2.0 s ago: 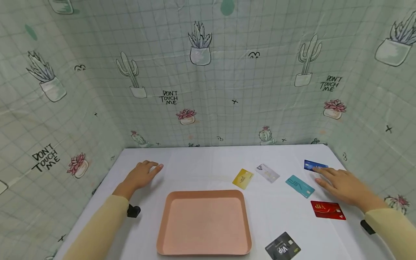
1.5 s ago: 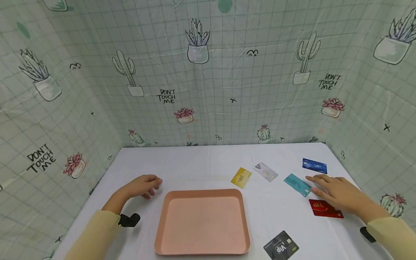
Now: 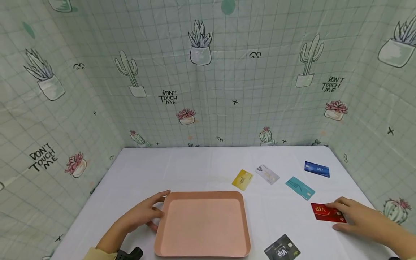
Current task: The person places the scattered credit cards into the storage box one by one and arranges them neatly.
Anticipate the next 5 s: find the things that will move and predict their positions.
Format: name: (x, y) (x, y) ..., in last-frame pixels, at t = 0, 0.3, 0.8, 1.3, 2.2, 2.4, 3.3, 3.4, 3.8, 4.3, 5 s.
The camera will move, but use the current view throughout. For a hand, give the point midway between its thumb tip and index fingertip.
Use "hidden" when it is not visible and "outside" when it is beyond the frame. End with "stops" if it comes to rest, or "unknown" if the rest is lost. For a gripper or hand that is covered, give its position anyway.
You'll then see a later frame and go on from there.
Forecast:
red VIP card: (328, 212) (328, 212) (327, 213) (327, 212) (313, 203) (307, 204) (298, 211) (296, 207) (292, 189) (288, 193) (275, 198)
right hand: (327, 215) (327, 216) (326, 212) (326, 213) (311, 206) (305, 205) (295, 200) (296, 196) (300, 183) (295, 187) (283, 191)

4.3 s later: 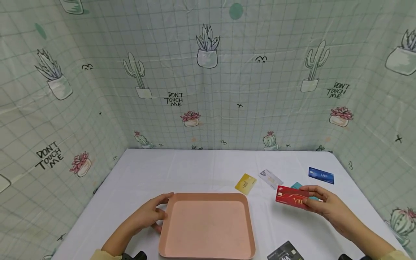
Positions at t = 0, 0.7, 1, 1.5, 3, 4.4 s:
red VIP card: (292, 198) (280, 203) (271, 205) (261, 210) (236, 221) (210, 228)
right hand: (300, 192) (288, 195) (281, 197) (270, 201) (247, 212) (222, 217)

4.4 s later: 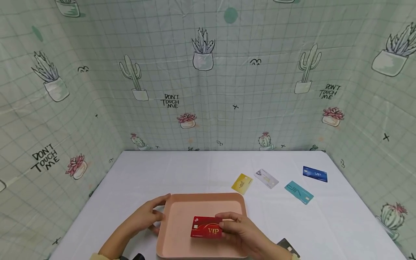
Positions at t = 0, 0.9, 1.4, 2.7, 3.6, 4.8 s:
red VIP card: (207, 227) (194, 231) (186, 236) (176, 249) stops
right hand: (219, 216) (205, 220) (198, 225) (187, 241) (185, 236) (186, 234)

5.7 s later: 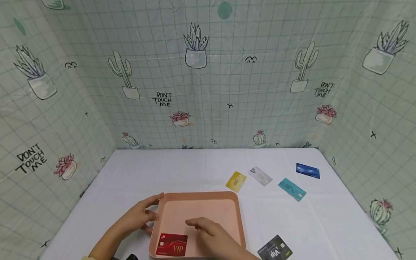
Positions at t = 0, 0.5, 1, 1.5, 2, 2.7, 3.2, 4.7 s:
right hand: (193, 225) (205, 219) (219, 216) (231, 217) (246, 220) (275, 227) (275, 235) (277, 248)

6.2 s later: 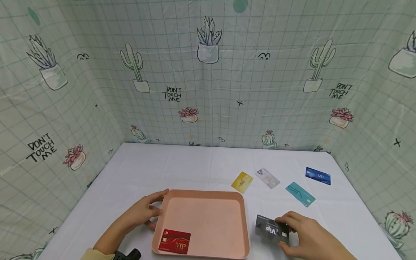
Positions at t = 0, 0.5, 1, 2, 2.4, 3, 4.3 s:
black VIP card: (272, 229) (264, 224) (257, 222) (243, 223) (244, 223) (249, 210) (249, 209)
right hand: (276, 233) (268, 227) (262, 223) (249, 224) (248, 223) (254, 211) (248, 203)

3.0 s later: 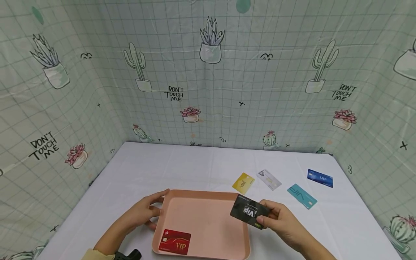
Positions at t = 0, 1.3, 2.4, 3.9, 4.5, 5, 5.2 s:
black VIP card: (250, 212) (250, 210) (232, 209) (202, 217) (185, 221) (182, 219) (181, 220)
right hand: (255, 212) (249, 204) (243, 205) (213, 204) (198, 208) (195, 208) (194, 209)

